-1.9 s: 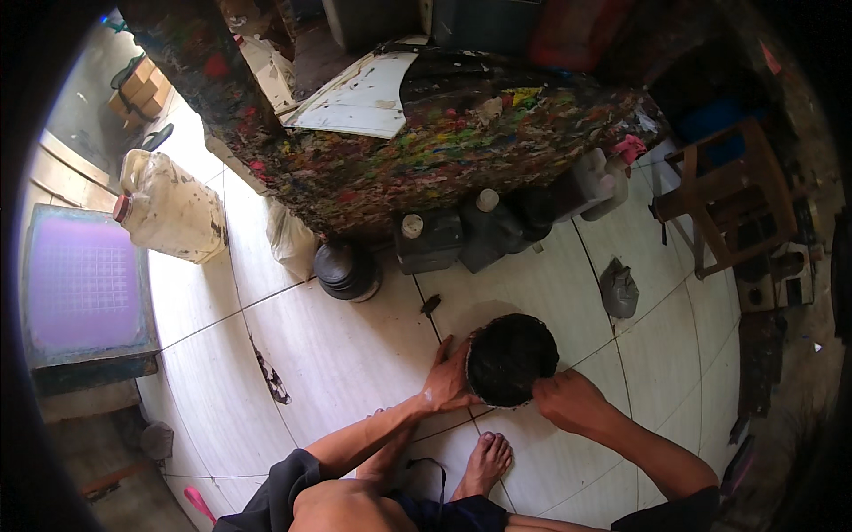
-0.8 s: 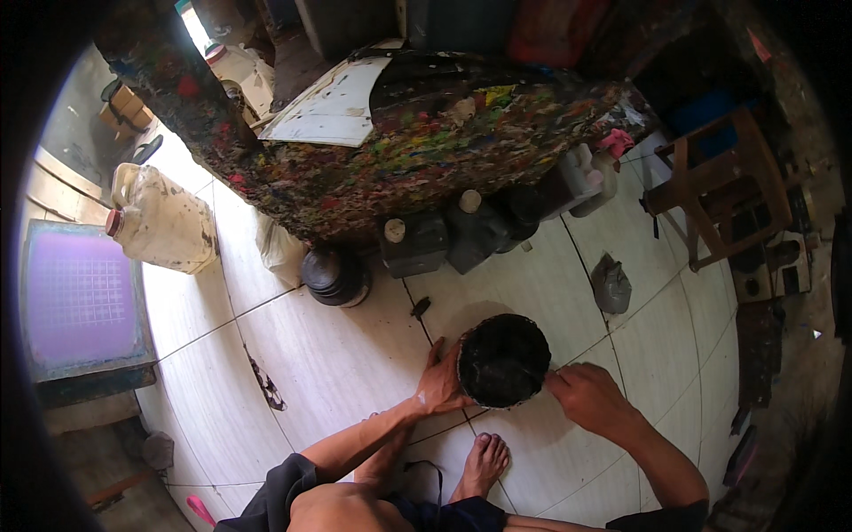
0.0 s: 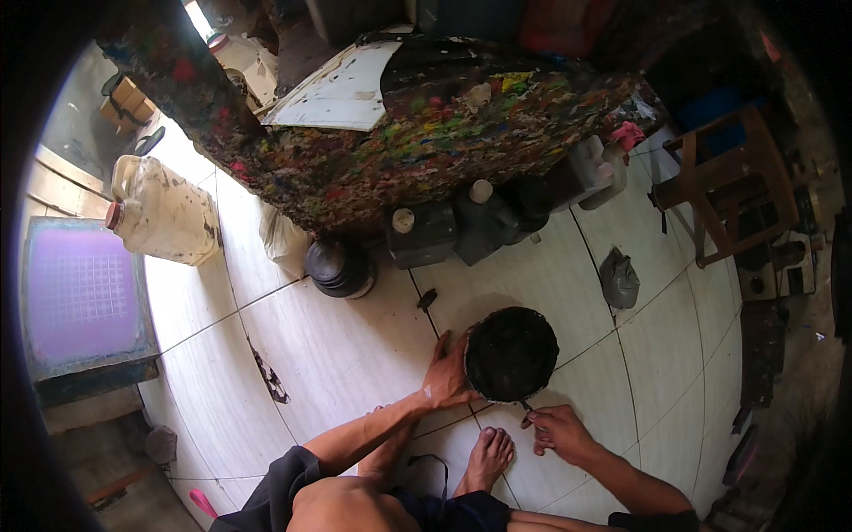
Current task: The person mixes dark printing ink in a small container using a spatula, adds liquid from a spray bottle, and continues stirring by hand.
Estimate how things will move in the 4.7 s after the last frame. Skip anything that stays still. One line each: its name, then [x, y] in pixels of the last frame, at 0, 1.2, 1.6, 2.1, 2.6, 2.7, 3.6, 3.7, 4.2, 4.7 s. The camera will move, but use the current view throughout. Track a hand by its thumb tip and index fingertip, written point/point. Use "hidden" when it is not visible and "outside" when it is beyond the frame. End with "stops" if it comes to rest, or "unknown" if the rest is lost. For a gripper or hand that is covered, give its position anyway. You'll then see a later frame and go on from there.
thin ink-covered mixing spatula: [524, 404] [547, 375] [532, 380] [530, 363] [525, 360] [522, 370] [528, 363] [531, 356] [536, 371] [550, 352]
right hand: [532, 416]/[525, 427] [551, 378]/[558, 382] [537, 381]/[543, 390] [533, 372]/[541, 376] [529, 372]/[536, 374] [526, 377]/[533, 381] [536, 379]/[538, 375] [538, 374]/[539, 370] [541, 382]/[544, 380] [565, 369]/[564, 362]

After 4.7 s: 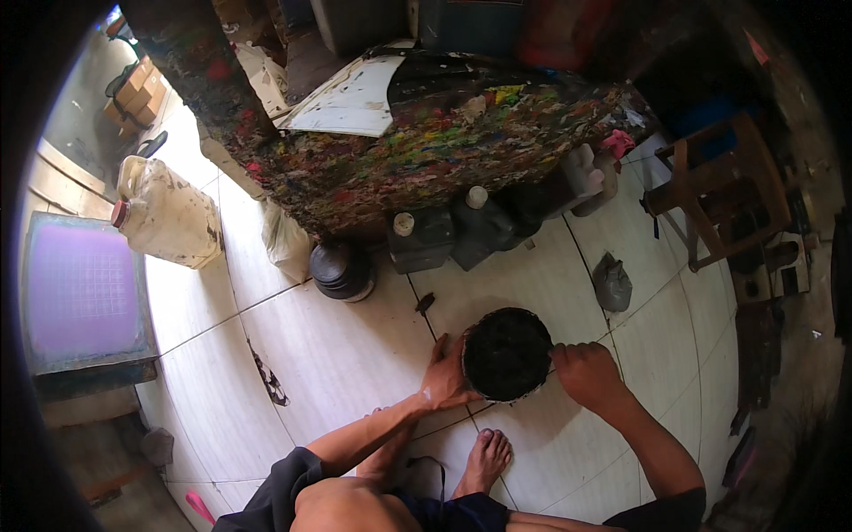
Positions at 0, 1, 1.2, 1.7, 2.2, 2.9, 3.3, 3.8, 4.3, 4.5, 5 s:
small round container of black ink: [506, 354] [510, 354] [509, 353] [506, 352] [509, 352] [510, 354] [511, 354] [515, 353] [572, 486] [686, 522] hidden
thin ink-covered mixing spatula: [547, 352] [535, 384] [546, 357] [540, 391] [529, 399] [540, 357] [536, 350] hidden hidden hidden hidden
left hand: [494, 393]/[480, 337] [493, 392]/[483, 338] [495, 393]/[484, 336] [492, 393]/[475, 336] [493, 391]/[478, 334] [493, 391]/[481, 336] [491, 390]/[483, 341] [473, 349]/[476, 330] [530, 474]/[531, 440] [667, 481]/[638, 481] unknown
right hand: [562, 368]/[561, 362] [548, 394]/[546, 393] [564, 367]/[560, 362] [548, 394]/[551, 406] [534, 397]/[543, 410] [554, 368]/[556, 370] [541, 368]/[547, 365] [579, 337]/[537, 344] [649, 466]/[585, 476] [735, 484]/[681, 499] unknown

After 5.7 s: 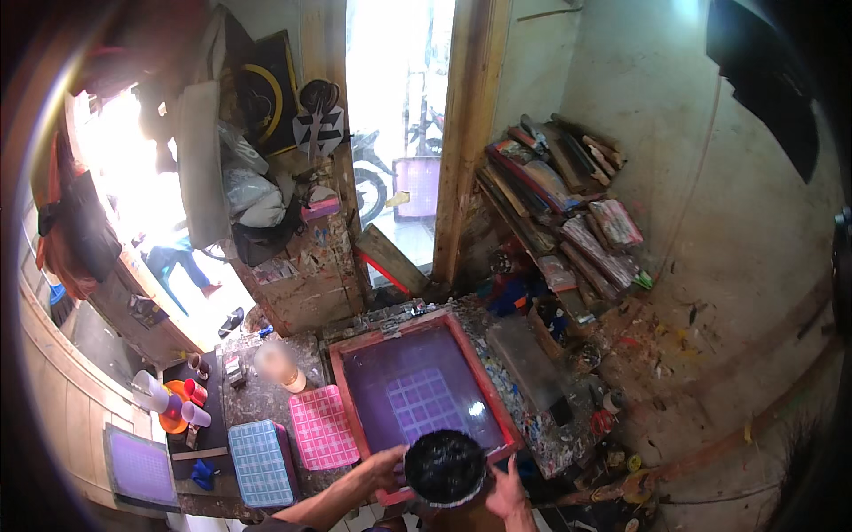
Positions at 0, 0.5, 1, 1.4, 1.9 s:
small round container of black ink: [445, 468] [479, 286] [487, 285] [483, 287] hidden
small flat black scraper: hidden hidden hidden [444, 295] [324, 519]
left hand: [411, 449]/[416, 453] [459, 287]/[461, 292] [471, 284]/[473, 289] [452, 300]/[450, 297] outside/[323, 525]
right hand: [515, 457]/[483, 460] [530, 289]/[501, 295] [532, 283]/[514, 296] [535, 301]/[542, 299] [487, 322]/[496, 318]

